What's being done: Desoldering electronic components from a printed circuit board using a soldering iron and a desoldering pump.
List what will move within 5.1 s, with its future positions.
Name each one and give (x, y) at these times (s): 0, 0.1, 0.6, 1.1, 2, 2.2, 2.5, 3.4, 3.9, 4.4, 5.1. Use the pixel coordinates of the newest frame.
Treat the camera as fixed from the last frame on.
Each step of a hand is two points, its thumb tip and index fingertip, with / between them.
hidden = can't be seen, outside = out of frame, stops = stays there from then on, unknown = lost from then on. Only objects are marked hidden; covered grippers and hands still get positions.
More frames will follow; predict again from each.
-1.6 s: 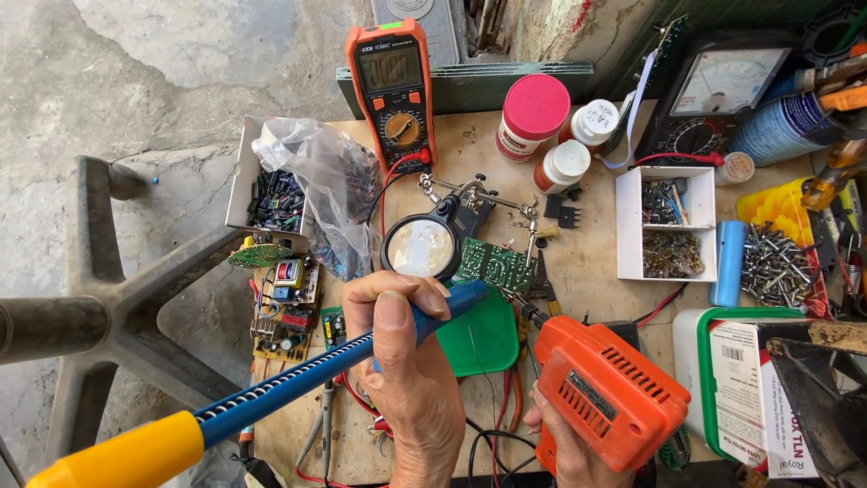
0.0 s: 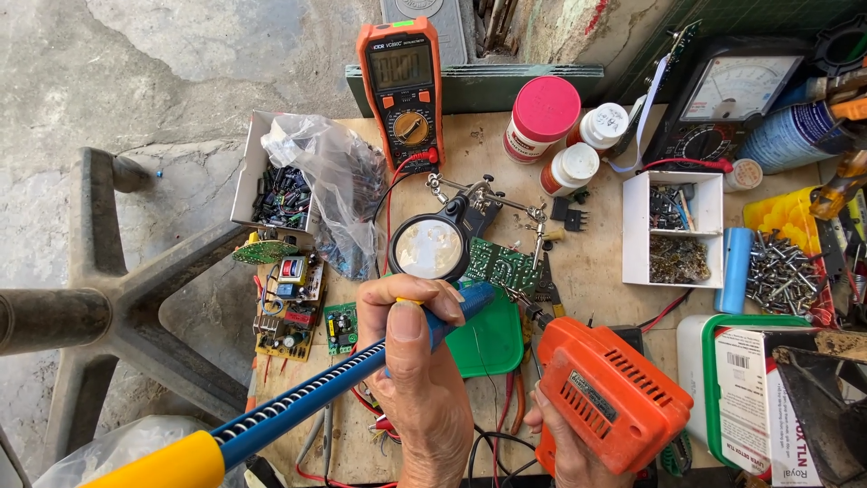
blue and yellow desoldering pump: (359, 366) (358, 365) (358, 359) (357, 366) (368, 363) (360, 355) (329, 335) (362, 337) (336, 346) (482, 473) outside
orange soldering gun: (606, 389) (608, 388) (607, 386) (609, 385) (610, 385) (609, 385) (606, 384) (604, 386) (621, 396) (769, 460) outside
left hand: (407, 311)/(432, 302) (406, 309)/(431, 300) (405, 305)/(434, 297) (406, 305)/(432, 300) (420, 303)/(436, 300) (408, 295)/(428, 300) (364, 284)/(392, 292) (401, 282)/(414, 294) (380, 299)/(394, 302) (462, 474)/(471, 457) outside
right hand: (542, 395)/(590, 352) (542, 391)/(568, 372) (544, 386)/(551, 386) (545, 384)/(556, 380) (547, 384)/(552, 385) (546, 384)/(555, 382) (547, 385)/(553, 385) (546, 389)/(549, 390) (556, 392)/(560, 388) (659, 439)/(678, 405) outside/(605, 486)

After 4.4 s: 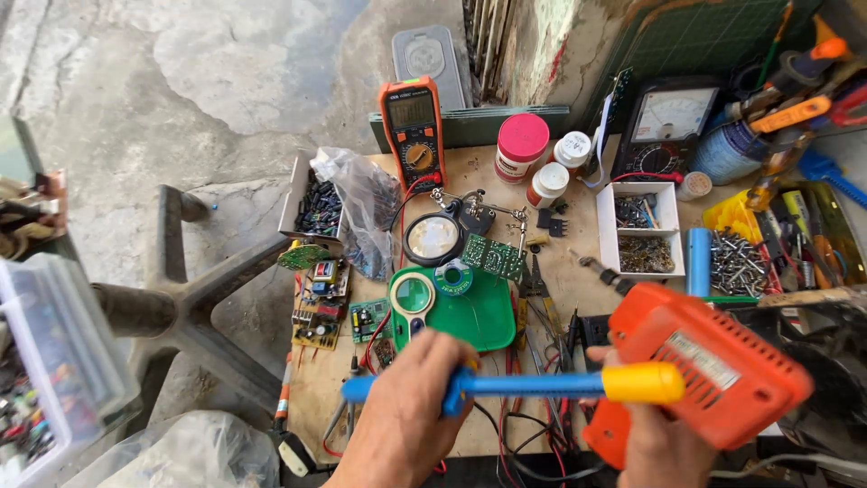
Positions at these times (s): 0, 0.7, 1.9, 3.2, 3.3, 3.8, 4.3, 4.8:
blue and yellow desoldering pump: (477, 386) outside (319, 315) (347, 296) (345, 293) (349, 291) stops
orange soldering gun: (691, 363) (633, 398) (589, 335) (577, 334) stops
left hand: (462, 392)/(467, 371) outside/(514, 471) (369, 281)/(382, 281) (383, 253)/(389, 262) stops
right hand: (610, 356)/(629, 338) (564, 409)/(563, 376) (542, 346)/(539, 346) (530, 344)/(542, 334) (530, 343)/(542, 333) (532, 343)/(537, 341) (532, 341)/(535, 347) (531, 342)/(533, 351)

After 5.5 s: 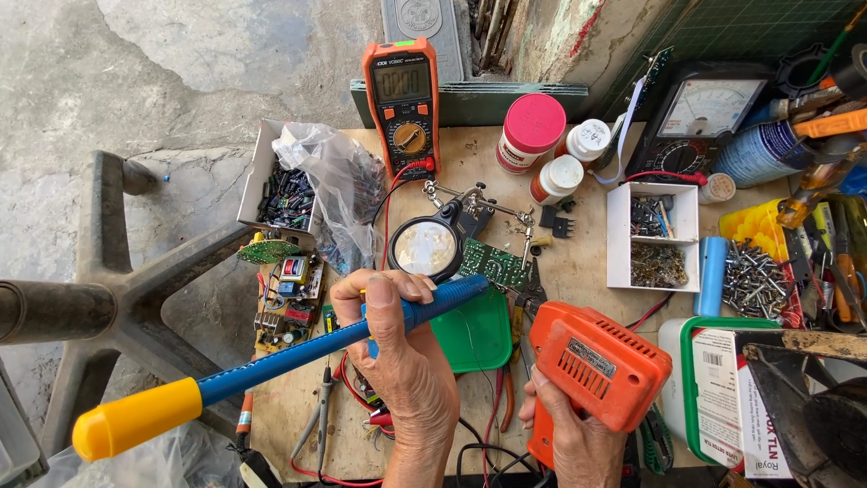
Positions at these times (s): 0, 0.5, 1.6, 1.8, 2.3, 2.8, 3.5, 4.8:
blue and yellow desoldering pump: (344, 336) (344, 336) outside (299, 475) (352, 448) (335, 387) (343, 366) (359, 352)
orange soldering gun: (592, 363) (592, 364) (656, 418) (705, 468) outside (780, 325) (697, 309) (673, 327)
left hand: (380, 283)/(388, 295) (391, 278)/(395, 296) outside (334, 438)/(331, 437) (370, 458)/(336, 414) (361, 385)/(320, 364) (365, 365)/(317, 357) (356, 398)/(317, 371)
right hand: (540, 370)/(542, 370) (540, 370)/(539, 373) (606, 410)/(591, 393) (631, 461)/(621, 436) outside (754, 323)/(723, 319) (652, 310)/(648, 306) (632, 329)/(607, 324)

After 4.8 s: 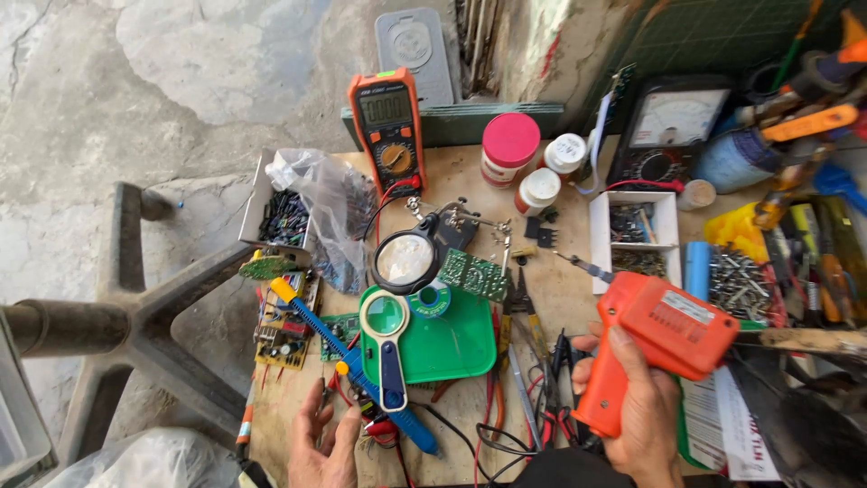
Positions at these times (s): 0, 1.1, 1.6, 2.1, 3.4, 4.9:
orange soldering gun: (656, 331) (642, 279) (654, 266) (648, 271) (654, 279) (654, 279)
green rectangular circuit board with white wires: (475, 275) (475, 275) (475, 275) (475, 275) (482, 273) (492, 303)
left hand: (350, 409)/(314, 384) outside unknown
right hand: (615, 333)/(593, 331) (610, 299)/(604, 305) (614, 317)/(646, 303) (613, 348)/(642, 322) (515, 249)/(509, 243) (513, 254)/(508, 260)

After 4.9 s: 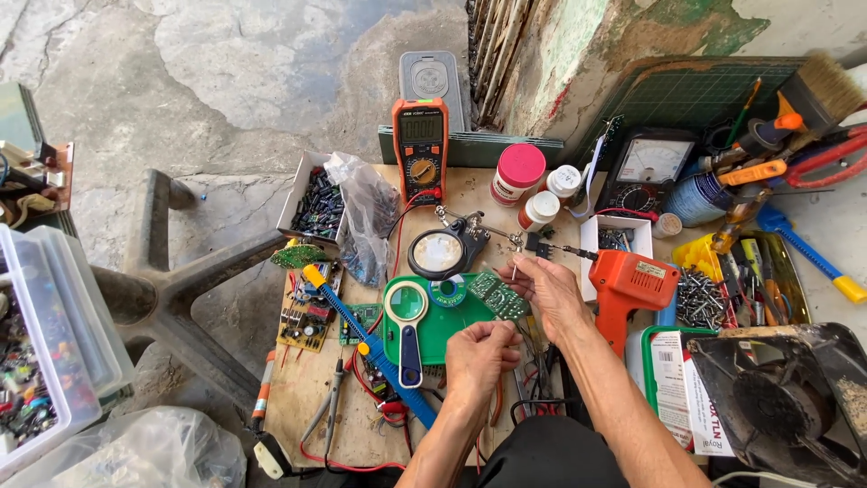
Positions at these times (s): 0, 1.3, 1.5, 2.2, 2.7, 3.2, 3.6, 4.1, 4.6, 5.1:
green rectangular circuit board with white wires: (499, 296) (433, 481) (431, 477) (423, 484) (423, 485) (423, 480) (424, 480) (425, 480) (418, 481) outside
left hand: (508, 323)/(512, 332) outside outside/(426, 486) outside outside outside/(418, 487) outside outside outside outside
right hand: (517, 258)/(511, 263) (462, 465)/(455, 446) (458, 467)/(452, 450) (451, 481)/(450, 451) (451, 480)/(449, 453) (450, 471)/(448, 450) (451, 470)/(449, 449) (451, 475)/(450, 453) (447, 485)/(448, 451) outside/(410, 459)

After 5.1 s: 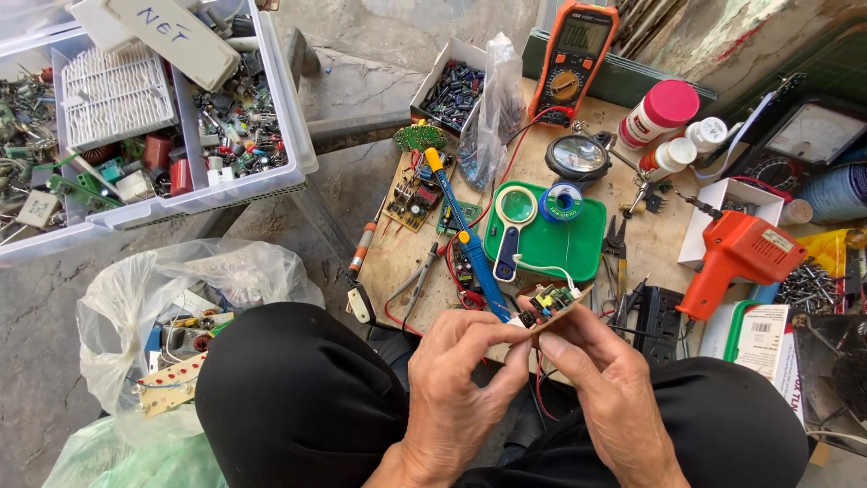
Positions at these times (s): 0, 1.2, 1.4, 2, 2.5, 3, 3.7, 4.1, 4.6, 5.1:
green rectangular circuit board with white wires: (549, 309) (581, 333) (583, 332) (564, 310) (540, 313) stops
left hand: (524, 340)/(522, 334) (570, 375)/(570, 374) (569, 373)/(566, 375) (535, 335)/(542, 315) (523, 323)/(526, 316) (509, 316)/(514, 316) (507, 317)/(513, 321) (508, 315)/(512, 320) (506, 318)/(514, 314) (505, 317)/(507, 317)
right hand: (547, 336)/(525, 300) (643, 347)/(559, 291) (645, 346)/(560, 290) (597, 317)/(547, 303) (553, 327)/(543, 314) (544, 326)/(542, 317) stops

